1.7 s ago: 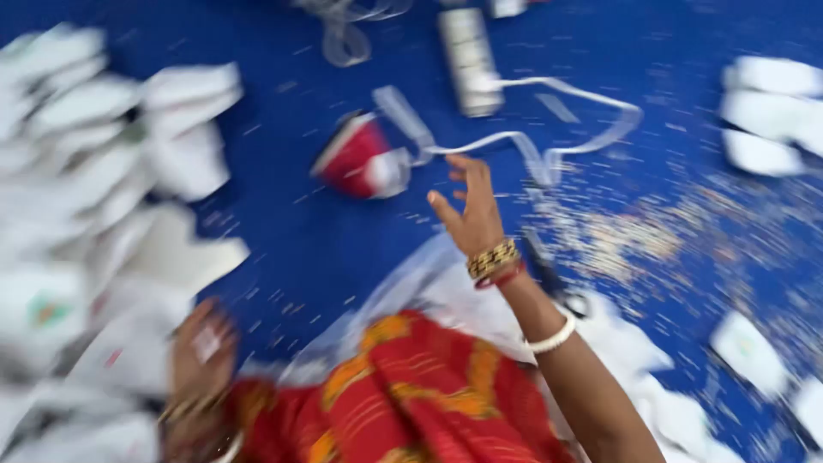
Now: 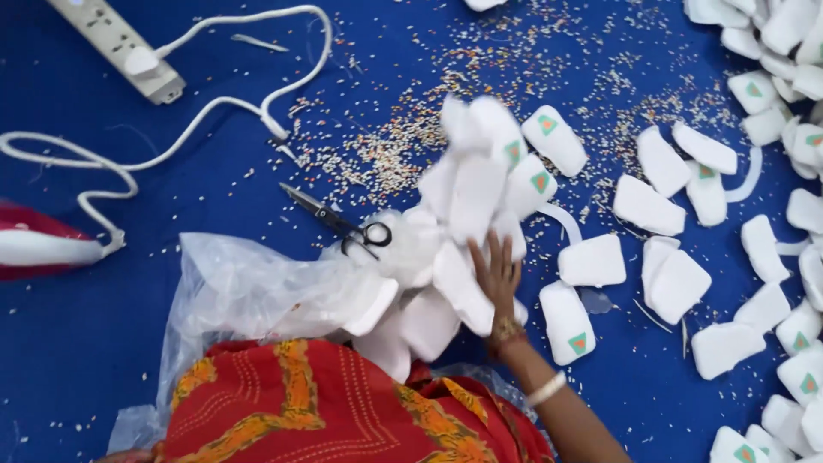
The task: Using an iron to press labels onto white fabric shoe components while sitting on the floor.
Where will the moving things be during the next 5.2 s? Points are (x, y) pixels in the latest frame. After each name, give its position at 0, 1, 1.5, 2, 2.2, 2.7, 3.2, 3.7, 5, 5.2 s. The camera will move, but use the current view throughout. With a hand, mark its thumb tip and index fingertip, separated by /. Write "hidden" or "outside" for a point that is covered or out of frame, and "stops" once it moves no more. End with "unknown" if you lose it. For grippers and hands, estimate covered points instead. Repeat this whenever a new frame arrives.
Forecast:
clear plastic bag: (264, 289) (239, 305) (266, 299) (279, 306) (291, 297) (300, 312) (298, 306) (254, 308) stops
heap of white fabric pieces: (457, 244) (423, 241) (493, 240) (480, 227) (480, 227) (480, 227) (497, 180) (393, 153) (396, 151) (400, 116)
left hand: (133, 441)/(150, 435) (312, 312)/(308, 272) (351, 340)/(337, 287) (337, 338)/(335, 310) (346, 331)/(338, 314) (356, 347)/(333, 336) (344, 316)/(330, 327) (424, 252)/(406, 205) (362, 211)/(312, 161) (349, 202)/(313, 157)
right hand: (474, 267)/(471, 240) (390, 341)/(357, 322) (474, 308)/(454, 292) (409, 312)/(420, 300) (385, 289)/(408, 273) (591, 244)/(601, 246) (523, 218)/(555, 202) (446, 332)/(466, 268) (459, 120)/(480, 74) (461, 100)/(482, 55)

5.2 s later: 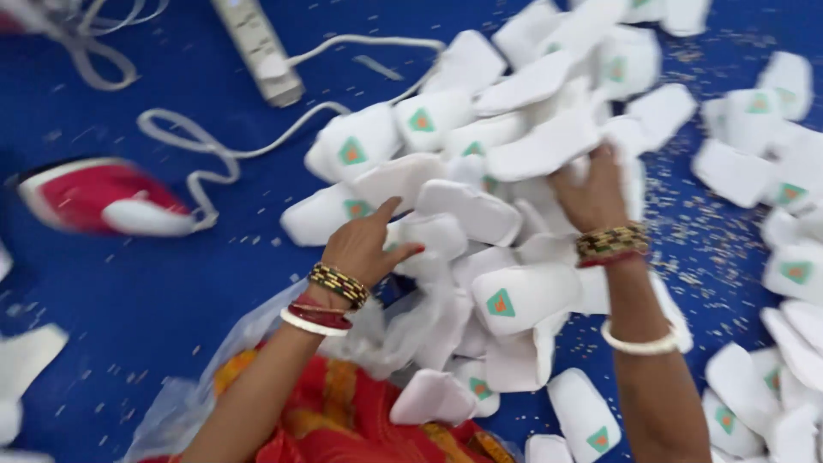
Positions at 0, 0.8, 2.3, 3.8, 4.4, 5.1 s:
white fabric shoe tongue: (324, 215) (324, 215) (324, 215) (366, 225) (186, 323) (98, 354)
bunch of small labels: hidden hidden hidden (231, 356) (75, 398) (130, 373)
clear plastic bag: (334, 334) (340, 318) (376, 326) (247, 374) stops
heap of white fabric pieces: (489, 180) (518, 186) stops
left hand: (418, 247)/(395, 198) (411, 356)/(393, 301) (404, 342)/(401, 324) (237, 329)/(247, 316) (60, 392)/(63, 361) (89, 368)/(129, 337)
right hand: (550, 172)/(581, 134) (466, 359)/(466, 337) (408, 389)/(414, 355) (406, 246)/(410, 235) (239, 320)/(223, 310) (94, 385)/(60, 375)

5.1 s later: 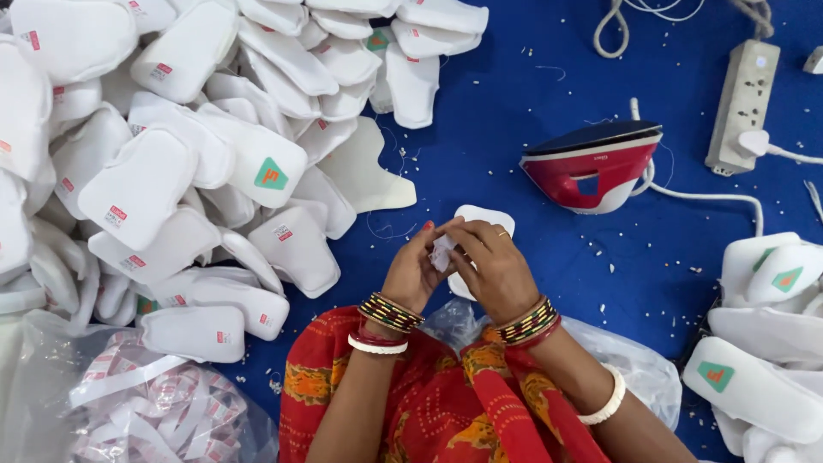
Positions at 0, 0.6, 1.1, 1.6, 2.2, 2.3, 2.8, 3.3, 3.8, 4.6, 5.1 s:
red and white iron: (592, 167) (592, 167) (592, 167) (592, 167) (580, 169) (572, 154) (540, 225) (526, 240) (526, 243) (550, 147) (548, 149)
white fabric shoe tongue: (784, 274) (784, 274) (784, 274) (784, 274) (784, 274) (784, 274) (784, 274) (784, 274) (784, 274) (784, 274) (771, 261)
bunch of small labels: (441, 252) hidden hidden hidden hidden hidden hidden hidden hidden (421, 232) (440, 233)
left hand: (425, 226)/(458, 225) (473, 278)/(453, 265) (469, 275)/(471, 252) (470, 276)/(486, 226) (472, 274)/(484, 225) (473, 274)/(484, 225) (471, 270)/(483, 224) (472, 266)/(444, 243) (470, 262)/(443, 252) (415, 226)/(429, 203) (440, 232)/(453, 207)
right hand: (454, 254)/(450, 231) (495, 239)/(488, 235) (492, 227)/(484, 225) (493, 220)/(488, 212) (581, 195)/(602, 179) (583, 180)/(592, 163) (502, 233)/(546, 224) (493, 246)/(534, 230) (492, 248)/(528, 229) (546, 176)/(561, 173) (736, 270)/(767, 244)

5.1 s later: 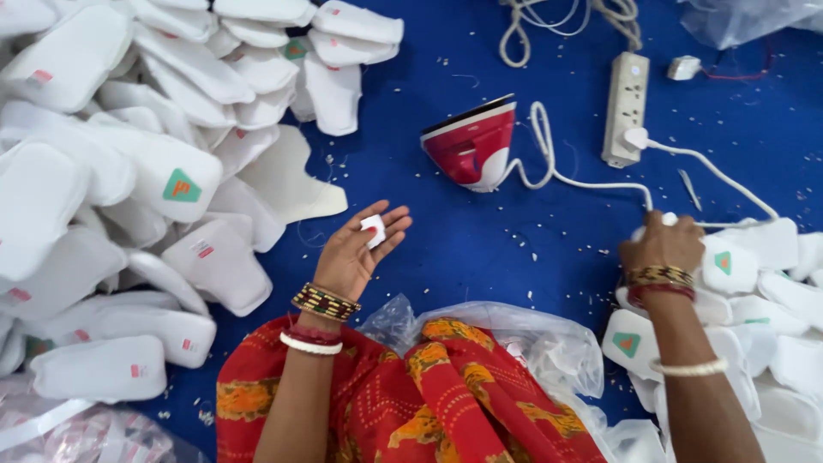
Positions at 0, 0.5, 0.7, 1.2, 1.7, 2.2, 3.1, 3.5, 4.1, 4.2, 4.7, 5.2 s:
red and white iron: (472, 145) (472, 145) (472, 145) (472, 145) (472, 145) (472, 145) (460, 218) (446, 206) (432, 211) (444, 237) (448, 99) (472, 129)
white fabric shoe tongue: (662, 234) (422, 250) (399, 249) (395, 254) (403, 243) (398, 237) (403, 238) (401, 243) (399, 247) (396, 245) hidden hidden
bunch of small labels: (373, 230) (365, 228) (357, 227) (388, 240) hidden hidden hidden hidden hidden hidden hidden (352, 229)
left hand: (373, 229)/(385, 204) (375, 226)/(376, 216) (374, 226)/(372, 212) (383, 221)/(397, 224) (409, 265)/(404, 252) (410, 264)/(410, 224) (407, 263)/(407, 225) (402, 260)/(371, 248) (405, 257)/(365, 251) (405, 258)/(365, 254) (172, 207)/(177, 181) (354, 223)/(358, 198)
right hand: (638, 245)/(659, 221) (455, 247)/(454, 218) (424, 246)/(426, 217) (414, 227)/(413, 212) (422, 228)/(413, 218) (412, 221)/(410, 210) (427, 224)/(460, 201) (410, 211)/(442, 192) (403, 215)/(434, 197) (415, 245)/(445, 223) (443, 119)/(471, 116) (537, 196)/(547, 168)

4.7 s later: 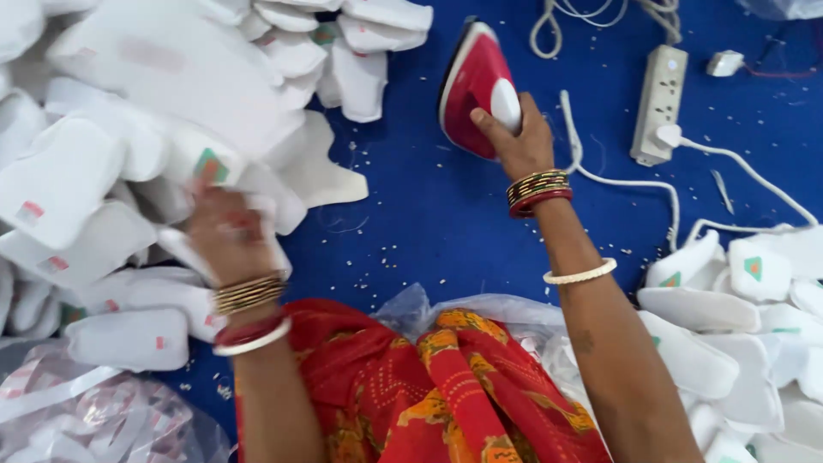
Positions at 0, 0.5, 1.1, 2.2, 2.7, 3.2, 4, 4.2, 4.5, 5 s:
red and white iron: (478, 93) (500, 124) (500, 124) (500, 124) (500, 124) (500, 124) (490, 206) (482, 198) (471, 213) (469, 213)
white fabric shoe tongue: hidden hidden (585, 253) (434, 223) (434, 219) (426, 218) (424, 221) (423, 220) (430, 225) (423, 231)
bunch of small labels: hidden (376, 219) (383, 223) (413, 228) hidden hidden hidden hidden hidden hidden
small red-printed label: hidden hidden hidden (463, 217) (450, 211) (444, 208) (442, 209) (439, 210) hidden hidden
left hand: (206, 190)/(211, 164) (378, 214)/(383, 189) (379, 204)/(395, 198) (415, 212)/(427, 221) (431, 225)/(442, 226) (436, 241)/(444, 208) (433, 244)/(442, 208) (430, 239)/(441, 208) (416, 224)/(419, 223) (416, 230)/(390, 217)
right hand: (472, 113)/(500, 111) (562, 195)/(575, 167) (609, 249)/(608, 224) (464, 218)/(459, 207) (456, 208)/(456, 203) (455, 203)/(460, 198) (457, 207)/(493, 191) (444, 196)/(483, 187) (442, 214)/(476, 198) (435, 211)/(472, 203)

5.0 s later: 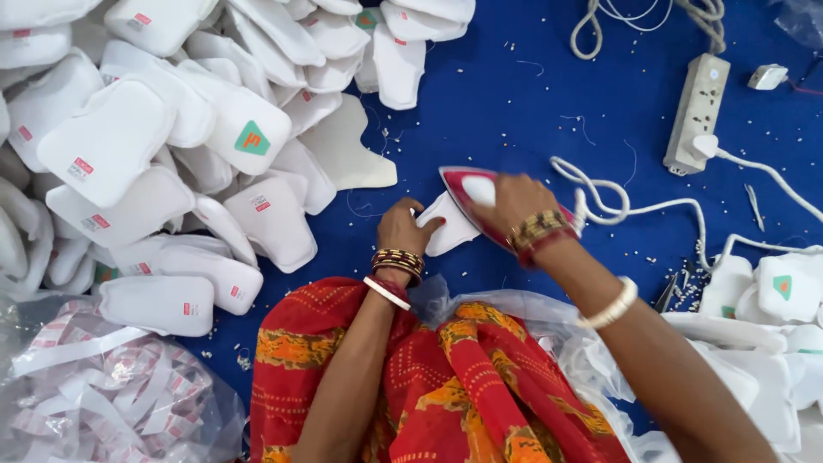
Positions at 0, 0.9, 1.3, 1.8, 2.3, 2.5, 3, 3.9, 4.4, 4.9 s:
red and white iron: (499, 208) (537, 123) (536, 121) (536, 121) (536, 121) (536, 121) (536, 121) (536, 121) (536, 121) (533, 108)
white fabric shoe tongue: hidden hidden hidden (706, 349) (546, 237) (460, 226) (462, 223) stops
bunch of small labels: hidden (378, 197) (415, 197) (430, 207) (427, 202) (421, 213) (432, 220) hidden hidden hidden
left hand: (442, 221)/(417, 206) (377, 191)/(384, 171) (421, 190)/(426, 182) (436, 197)/(442, 200) (430, 199)/(441, 204) (432, 209)/(434, 216) (465, 226)/(454, 224) (461, 236)/(454, 224) (461, 238)/(466, 205) (458, 238)/(460, 205)
right hand: (465, 203)/(501, 199) (530, 151)/(548, 140) (702, 277)/(715, 274) (708, 379)/(715, 343) (548, 251)/(565, 254) (460, 235)/(484, 226) (475, 220)/(465, 216) (474, 208)/(476, 204) (474, 205)/(486, 201) (538, 131)/(547, 119)

